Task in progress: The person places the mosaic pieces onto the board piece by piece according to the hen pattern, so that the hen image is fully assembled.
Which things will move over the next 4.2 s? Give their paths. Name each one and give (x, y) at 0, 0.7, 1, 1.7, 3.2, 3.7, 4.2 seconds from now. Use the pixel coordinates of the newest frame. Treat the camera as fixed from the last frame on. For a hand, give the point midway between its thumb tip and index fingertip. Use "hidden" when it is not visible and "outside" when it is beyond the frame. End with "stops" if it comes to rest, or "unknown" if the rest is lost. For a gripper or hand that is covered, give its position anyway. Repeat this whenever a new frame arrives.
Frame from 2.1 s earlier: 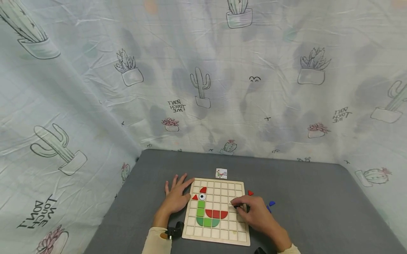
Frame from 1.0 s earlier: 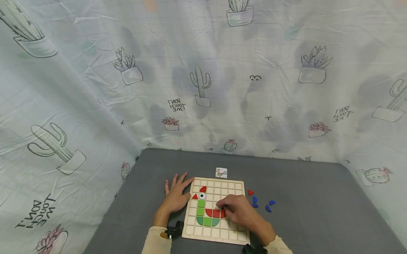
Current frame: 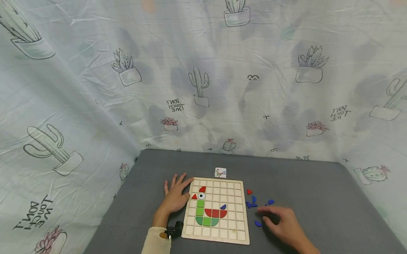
blue semicircle piece: (258, 224) (257, 222) (255, 212) (234, 202) (230, 202) stops
right hand: (259, 217) (253, 224) (250, 216) (229, 205) (255, 209) (271, 215) (262, 210)

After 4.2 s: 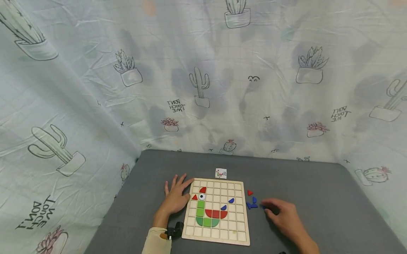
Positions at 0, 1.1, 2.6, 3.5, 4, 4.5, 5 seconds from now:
blue semicircle piece: (266, 207) (231, 209) stops
blue semicircle piece: (271, 202) (271, 202) hidden (267, 199) (259, 201) (239, 212) (231, 215)
right hand: (262, 209) (226, 212) (266, 212) (266, 201) (255, 202) (234, 215) (227, 220)

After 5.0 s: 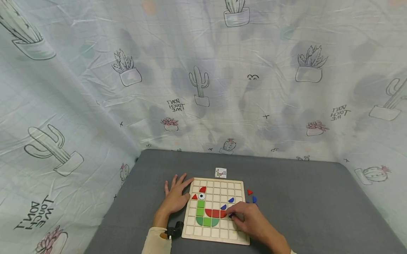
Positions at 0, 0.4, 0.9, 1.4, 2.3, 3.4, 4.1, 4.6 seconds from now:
blue semicircle piece: (255, 200) (255, 200) (257, 202) (259, 203) (262, 205) (239, 200) stops
right hand: (227, 219) (226, 221) (246, 201) (258, 203) (258, 206) (233, 202) (251, 201) (252, 213)

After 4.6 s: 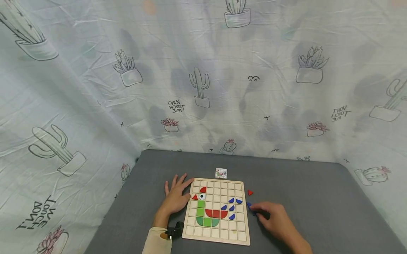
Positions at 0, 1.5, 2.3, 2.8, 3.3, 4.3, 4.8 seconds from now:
blue semicircle piece: (256, 210) (252, 212) (240, 207) stops
blue semicircle piece: (249, 205) (249, 205) hidden hidden (252, 205) (261, 215) (250, 213)
right hand: (253, 213) (246, 214) (235, 209) (243, 203) (250, 206) (259, 217) (245, 214)

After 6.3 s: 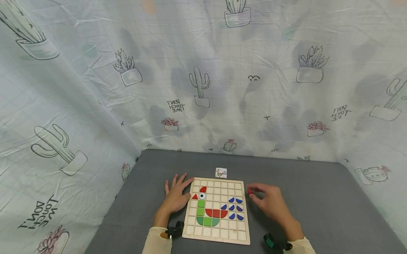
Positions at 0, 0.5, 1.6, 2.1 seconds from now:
red triangle piece: (250, 192) (250, 192) (230, 218) (209, 230)
right hand: (247, 193) (246, 193) (226, 220) (204, 232)

